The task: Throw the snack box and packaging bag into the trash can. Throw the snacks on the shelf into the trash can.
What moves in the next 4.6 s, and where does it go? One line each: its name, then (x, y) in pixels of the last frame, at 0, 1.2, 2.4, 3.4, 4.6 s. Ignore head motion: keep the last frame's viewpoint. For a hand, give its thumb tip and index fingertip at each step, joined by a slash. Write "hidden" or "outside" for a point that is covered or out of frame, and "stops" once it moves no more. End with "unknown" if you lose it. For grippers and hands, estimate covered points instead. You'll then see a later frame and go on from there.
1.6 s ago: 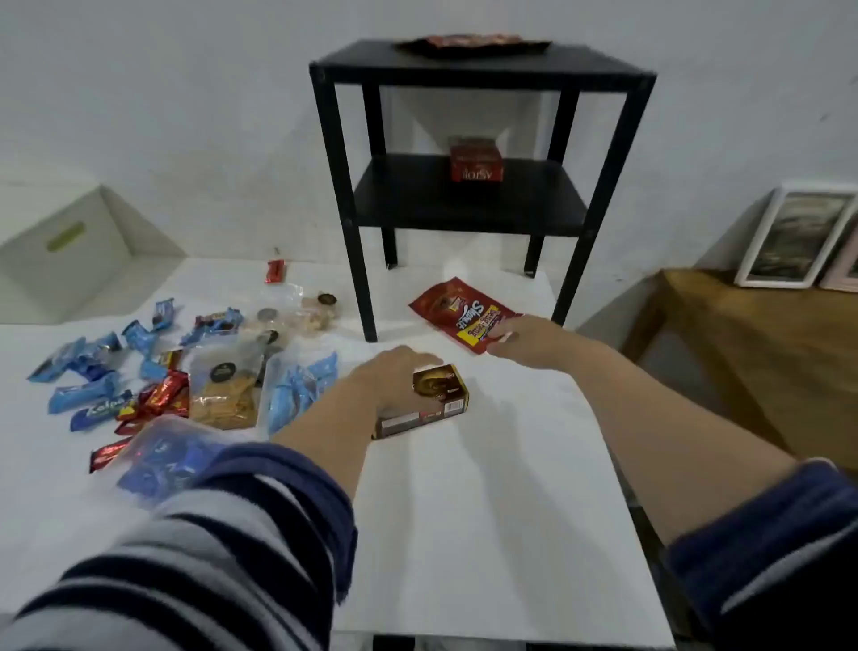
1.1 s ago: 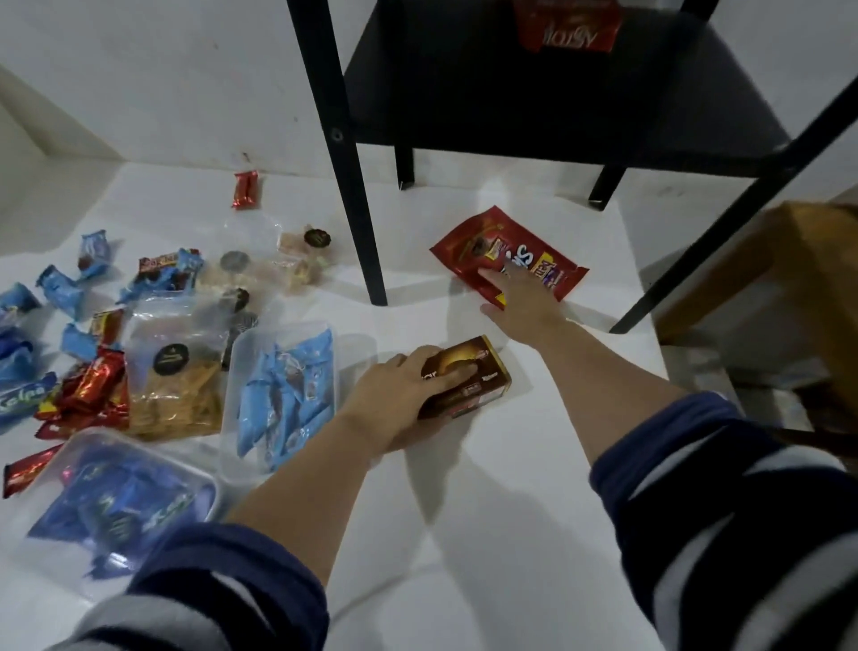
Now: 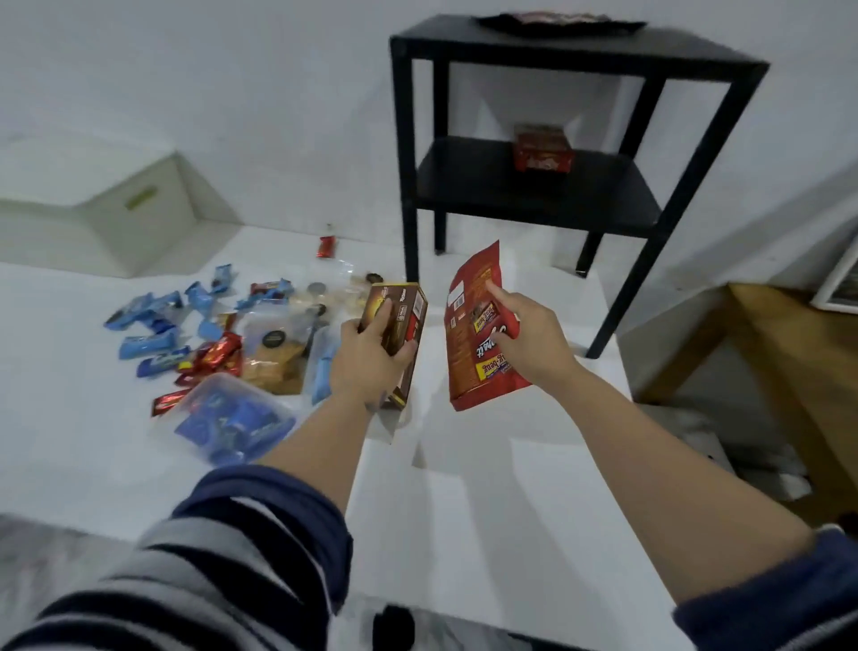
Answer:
brown snack box: (394, 338) outside outside hidden hidden
red Beng-Beng pouch: (480, 333) outside outside hidden hidden
left hand: (412, 335)/(384, 295) outside outside outside (202, 238)/(247, 219)
right hand: (495, 329)/(489, 278) outside outside outside (231, 297)/(300, 289)

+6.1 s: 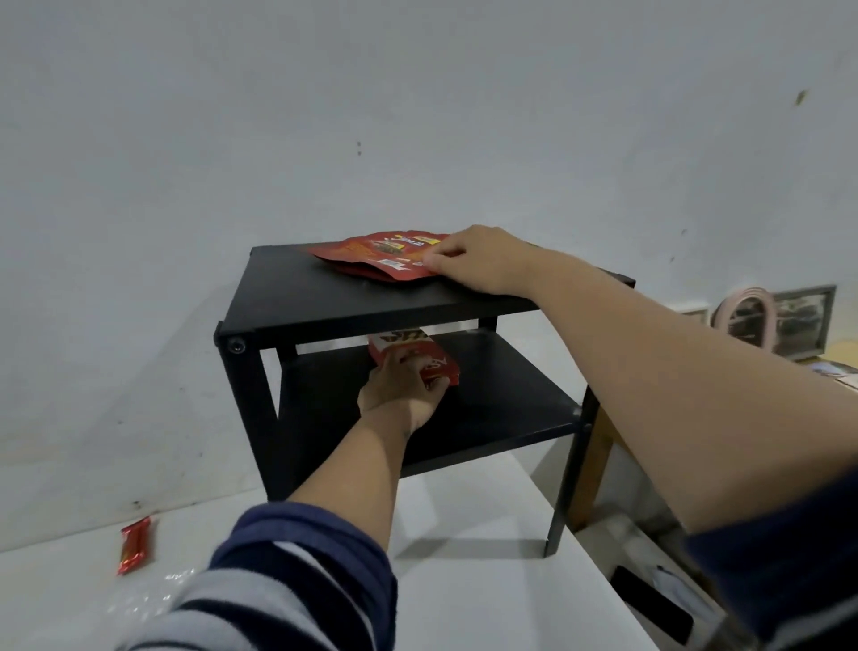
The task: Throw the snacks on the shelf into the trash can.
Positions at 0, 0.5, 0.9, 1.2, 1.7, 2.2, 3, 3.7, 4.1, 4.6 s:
red Astor box: (416, 356) (435, 439) (415, 462) (328, 566) hidden hidden hidden hidden hidden hidden
red Beng-Beng pouch: (386, 254) (457, 294) (435, 301) (425, 198) hidden hidden hidden hidden hidden hidden
left hand: (445, 378)/(426, 358) (464, 499)/(435, 434) (410, 487)/(414, 427) (303, 538)/(256, 445) unknown
right hand: (420, 255)/(416, 260) (480, 381)/(467, 291) (518, 305)/(468, 286) (495, 202)/outside unknown

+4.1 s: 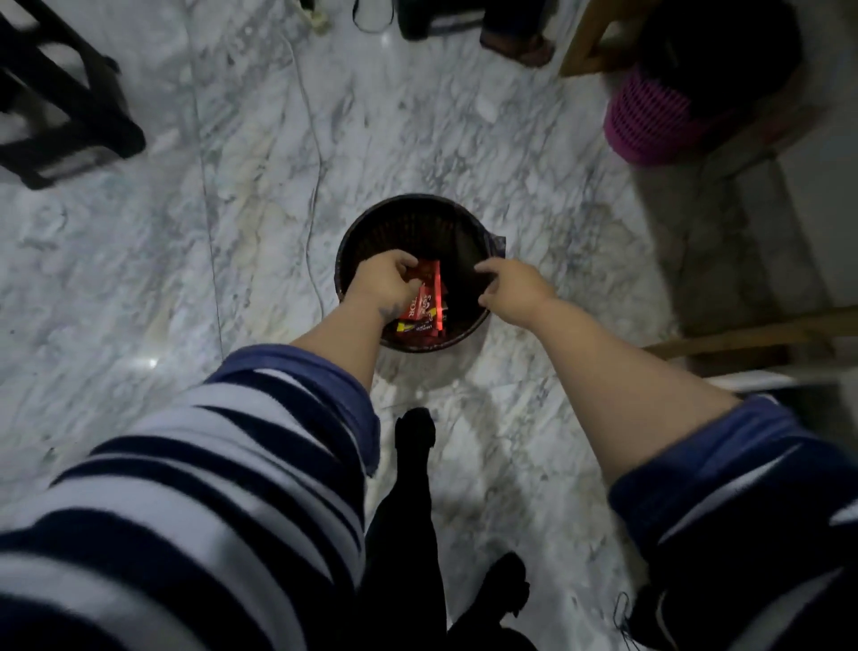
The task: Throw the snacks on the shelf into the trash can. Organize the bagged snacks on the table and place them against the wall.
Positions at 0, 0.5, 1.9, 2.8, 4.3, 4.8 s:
left hand: (420, 284)/(414, 265) (743, 465)/(713, 404) outside outside outside outside
right hand: (481, 296)/(477, 263) (811, 490)/(804, 404) unknown

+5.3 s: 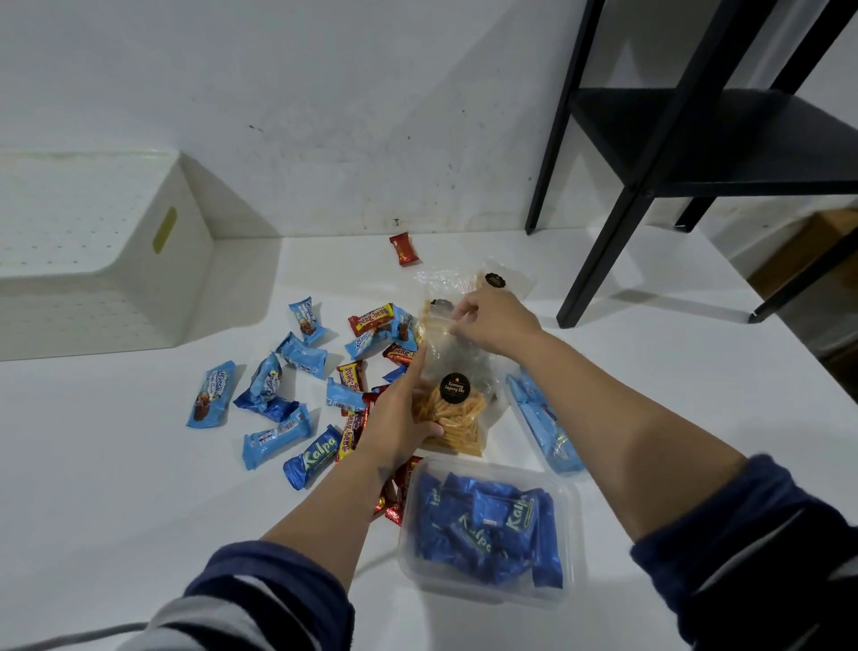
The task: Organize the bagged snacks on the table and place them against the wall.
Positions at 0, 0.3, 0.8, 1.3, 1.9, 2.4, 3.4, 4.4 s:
clear bag of orange crackers: (453, 396) (452, 395) (453, 405) (457, 399) (401, 326) (302, 246) (264, 224) (264, 224)
clear bag of dark snacks: (451, 386) (451, 386) (451, 386) (451, 386) (451, 386) (451, 386) (451, 386) (457, 365)
left hand: (442, 430)/(420, 339) (442, 425)/(411, 334) (451, 335)/(457, 342) (472, 407)/(439, 350) (400, 351)/(346, 293) (265, 318)/(251, 296) (280, 303)/(286, 290) (472, 388)/(433, 329)
right hand: (449, 328)/(450, 325) (499, 328)/(480, 327) (470, 333)/(469, 343) (481, 321)/(475, 333) (418, 336)/(415, 280) (320, 253)/(312, 210) (342, 277)/(337, 267) (495, 307)/(491, 297)

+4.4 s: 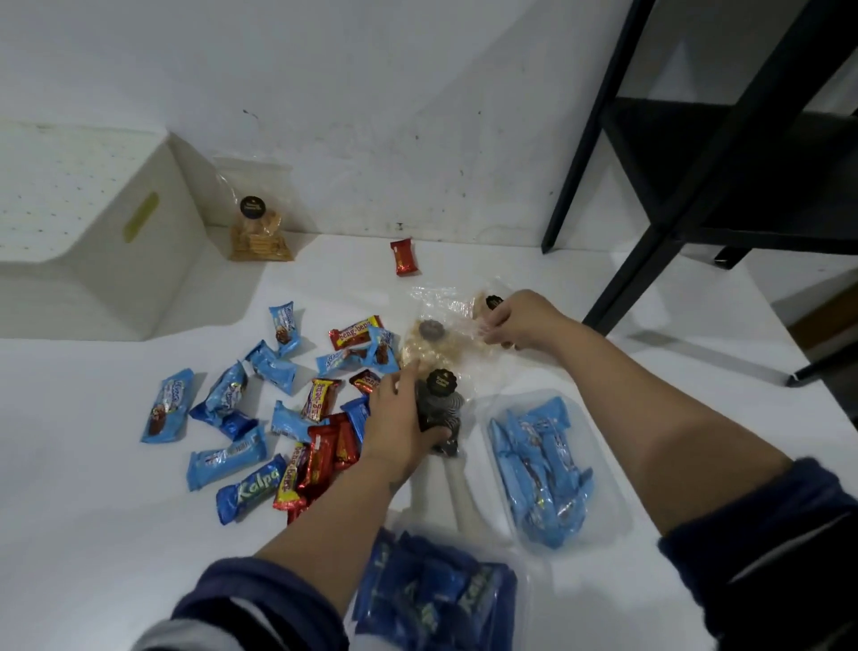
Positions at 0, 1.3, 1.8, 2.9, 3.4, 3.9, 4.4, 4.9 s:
clear bag of dark snacks: (440, 396) (428, 413) (426, 413) (426, 412) (430, 423) (429, 417) (426, 371) (342, 250)
left hand: (448, 430)/(414, 357) (426, 455)/(405, 372) (426, 454)/(404, 372) (428, 451)/(402, 375) (438, 346)/(443, 362) (454, 415)/(428, 369) (421, 383)/(408, 338) (312, 348)/(291, 304)
right hand: (486, 341)/(484, 329) (448, 334)/(446, 338) (421, 334)/(434, 337) (478, 352)/(465, 344) (451, 369)/(448, 364) (460, 335)/(453, 347) (435, 367)/(437, 310) (359, 251)/(348, 199)

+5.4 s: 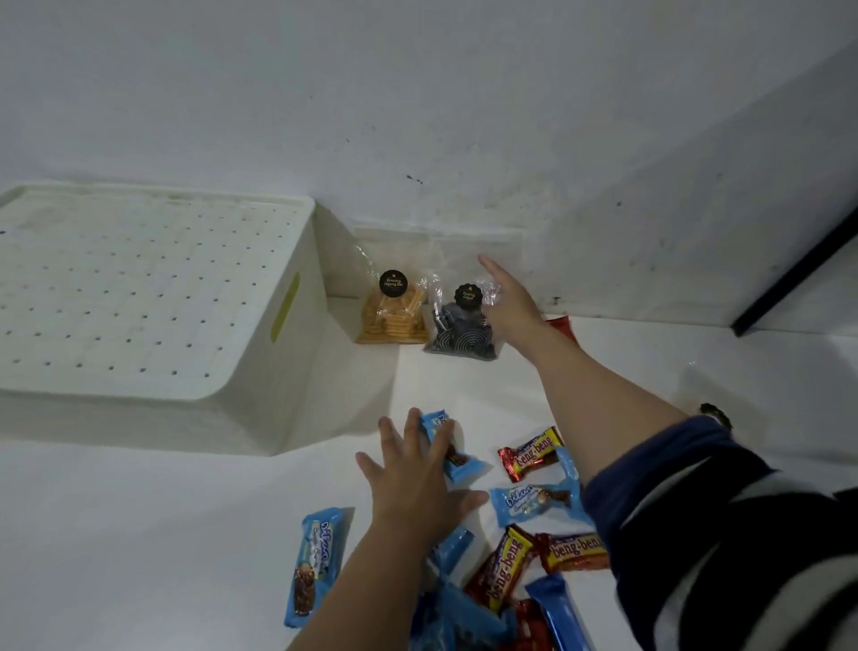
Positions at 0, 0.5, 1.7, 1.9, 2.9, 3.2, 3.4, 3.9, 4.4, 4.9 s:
clear bag of pale nuts: (661, 486) (661, 486) (684, 583) (686, 589) (695, 596) (704, 601) (704, 598) (686, 577) (720, 624) (726, 618)
left hand: (483, 488)/(448, 415) (547, 479)/(537, 427) (665, 647)/(654, 533) (657, 646)/(653, 534) outside/(671, 538) outside/(677, 536) outside/(679, 535) (689, 637)/(663, 525) (728, 500)/(714, 512) (732, 535)/(726, 527)
right hand: (494, 311)/(482, 254) (622, 414)/(599, 392) (724, 508)/(720, 510) (722, 504)/(715, 504) (689, 485)/(690, 495) (687, 480)/(694, 495) (686, 478)/(698, 496) (726, 496)/(711, 490) (757, 538)/(739, 533) (747, 494)/(752, 519)

